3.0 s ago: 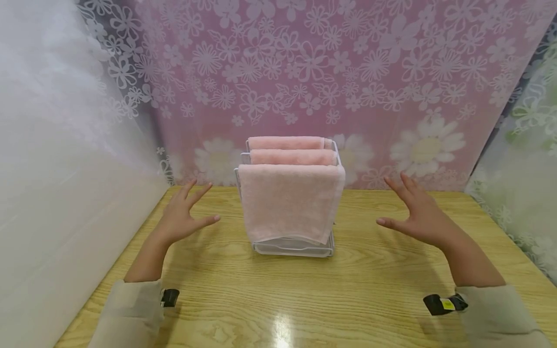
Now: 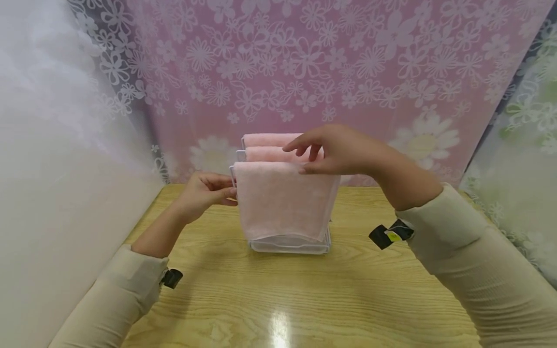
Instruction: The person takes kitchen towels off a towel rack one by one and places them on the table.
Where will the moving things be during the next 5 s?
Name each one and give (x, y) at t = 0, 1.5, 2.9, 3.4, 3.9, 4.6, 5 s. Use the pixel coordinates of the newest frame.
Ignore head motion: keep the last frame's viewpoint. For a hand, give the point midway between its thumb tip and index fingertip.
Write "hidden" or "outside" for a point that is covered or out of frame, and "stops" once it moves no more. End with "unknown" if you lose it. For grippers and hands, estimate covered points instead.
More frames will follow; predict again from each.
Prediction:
pink kitchen towel: (286, 200) (287, 196) (289, 163) (297, 150) (309, 140) (339, 119) (367, 119)
right hand: (299, 163) (286, 162) (301, 120) (315, 107) (335, 98) (379, 77) (403, 76)

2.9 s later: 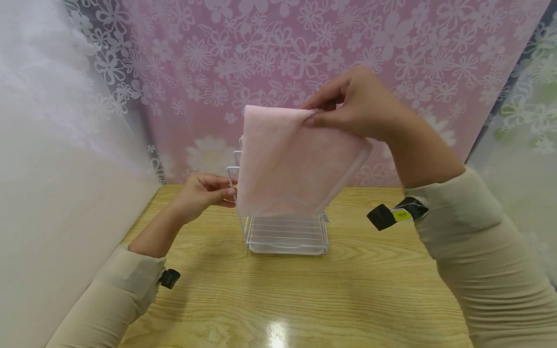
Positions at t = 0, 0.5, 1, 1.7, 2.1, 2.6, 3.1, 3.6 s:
pink kitchen towel: (294, 161) (301, 148) (312, 138) (342, 117) (369, 116) (395, 139) (389, 162) (372, 178)
right hand: (309, 119) (322, 106) (341, 97) (383, 76) (406, 75) (416, 100) (403, 127) (386, 148)

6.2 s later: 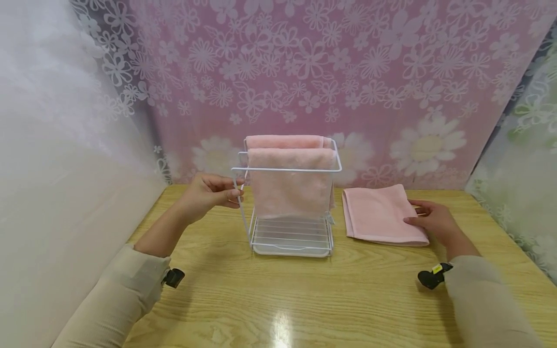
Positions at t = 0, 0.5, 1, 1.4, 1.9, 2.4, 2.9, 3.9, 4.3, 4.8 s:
right hand: (409, 208) (401, 208) (404, 206) (400, 191) (391, 182) (380, 176) (371, 168) (336, 145) (322, 143) (302, 145)

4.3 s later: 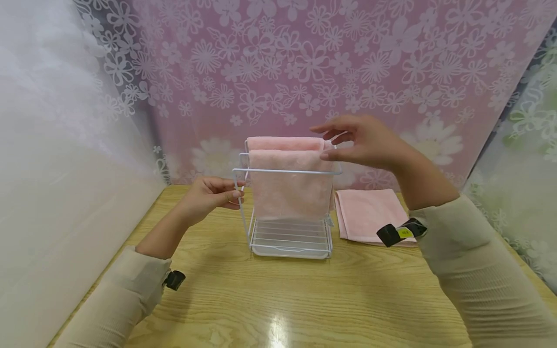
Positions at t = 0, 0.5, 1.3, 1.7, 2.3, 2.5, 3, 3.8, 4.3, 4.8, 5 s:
pink kitchen towel: (292, 185) (292, 185) (292, 185) (292, 185) (291, 184) (291, 182) (292, 156) (304, 121) (329, 100) (371, 80) (392, 89)
right hand: (323, 145) (303, 147) (289, 154) (288, 158) (290, 156) (291, 153) (296, 124) (330, 84) (367, 58) (413, 36) (424, 39)

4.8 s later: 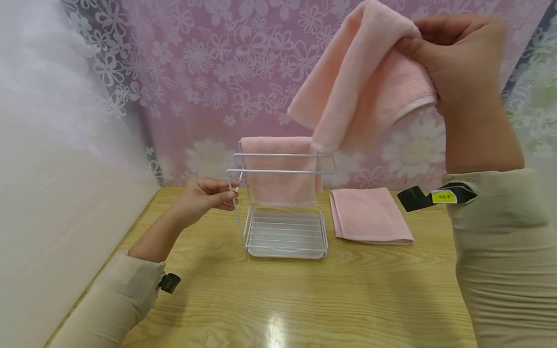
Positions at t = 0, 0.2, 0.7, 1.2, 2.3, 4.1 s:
pink kitchen towel: (363, 80) (384, 89) (395, 113) (393, 147) (403, 169) (455, 218)
right hand: (404, 36) (414, 39) (426, 70) (414, 112) (426, 138) (487, 203)

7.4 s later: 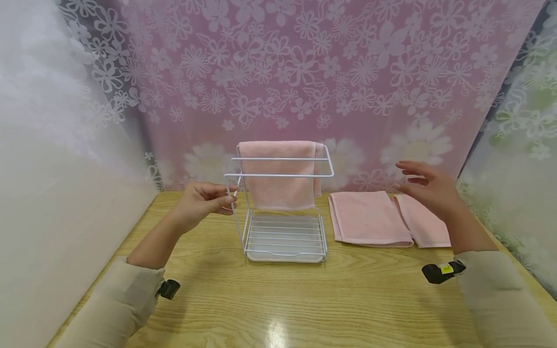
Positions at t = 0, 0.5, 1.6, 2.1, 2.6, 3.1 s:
right hand: (400, 175) (360, 156) (303, 136) (294, 136) (287, 135) (284, 142)

